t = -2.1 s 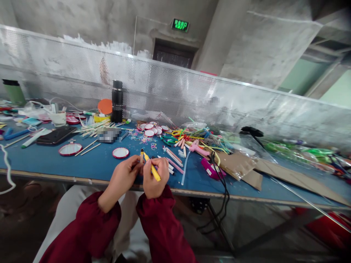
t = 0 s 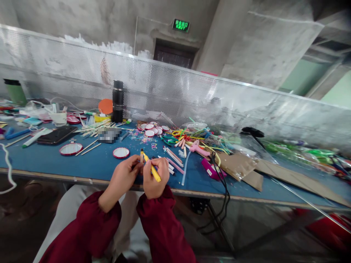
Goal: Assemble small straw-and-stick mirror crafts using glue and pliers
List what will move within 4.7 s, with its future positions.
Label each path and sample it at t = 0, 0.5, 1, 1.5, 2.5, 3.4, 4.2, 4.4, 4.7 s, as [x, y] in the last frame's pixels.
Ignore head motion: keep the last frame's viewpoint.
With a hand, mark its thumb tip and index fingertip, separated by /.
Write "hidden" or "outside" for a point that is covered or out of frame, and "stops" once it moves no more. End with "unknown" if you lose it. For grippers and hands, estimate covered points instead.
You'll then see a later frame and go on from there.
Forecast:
thin wooden stick with dark tip: [141, 158] [141, 158] [142, 158] [141, 158] [131, 154] [129, 152] [126, 169] [126, 169] [128, 174]
yellow marker: [152, 168] [150, 169] [151, 168] [151, 169] [187, 175] [174, 198] [151, 202] [152, 201] [156, 200]
translucent marker cap: hidden hidden hidden hidden [139, 157] [142, 153] [138, 165] [139, 166] [142, 169]
left hand: [142, 164]/[145, 163] [142, 163]/[144, 164] [142, 164]/[143, 165] [142, 163]/[144, 165] [136, 158]/[136, 160] [144, 152]/[135, 163] [139, 164]/[136, 174] [139, 166]/[136, 178] [141, 175]/[133, 190]
right hand: [150, 161]/[149, 166] [148, 161]/[148, 166] [149, 161]/[148, 166] [149, 161]/[148, 166] [180, 172]/[176, 164] [165, 193]/[165, 179] [149, 199]/[148, 193] stops

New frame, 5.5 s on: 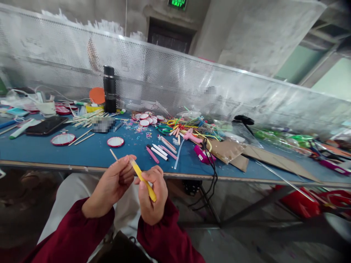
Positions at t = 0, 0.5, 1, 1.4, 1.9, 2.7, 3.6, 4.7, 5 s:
thin wooden stick with dark tip: [115, 157] [116, 157] [117, 163] [120, 145] [125, 142] [132, 139] [130, 143] [133, 146] [132, 146]
yellow marker: [143, 181] [141, 179] [141, 187] [147, 150] [141, 152] stops
translucent marker cap: [132, 160] [130, 160] [128, 163] [144, 145] [136, 147] [136, 147] [136, 147] hidden hidden
light pink marker: [168, 152] [168, 152] [168, 152] [168, 152] [168, 152] [163, 146] [146, 149] [138, 154] [137, 154]
left hand: [131, 155]/[132, 162] [128, 156]/[135, 161] [133, 162]/[136, 169] [127, 149]/[128, 149] [131, 147]/[130, 150] [138, 141]/[138, 145] [135, 146]/[132, 155] [134, 149]/[132, 156] [134, 149]/[132, 156]
right hand: [145, 182]/[142, 180] [142, 181]/[139, 179] [141, 187]/[138, 186] [150, 158]/[144, 152] [169, 152]/[167, 151] [171, 147]/[171, 149] [144, 147]/[143, 147] [139, 148]/[139, 153] [137, 149]/[138, 152]

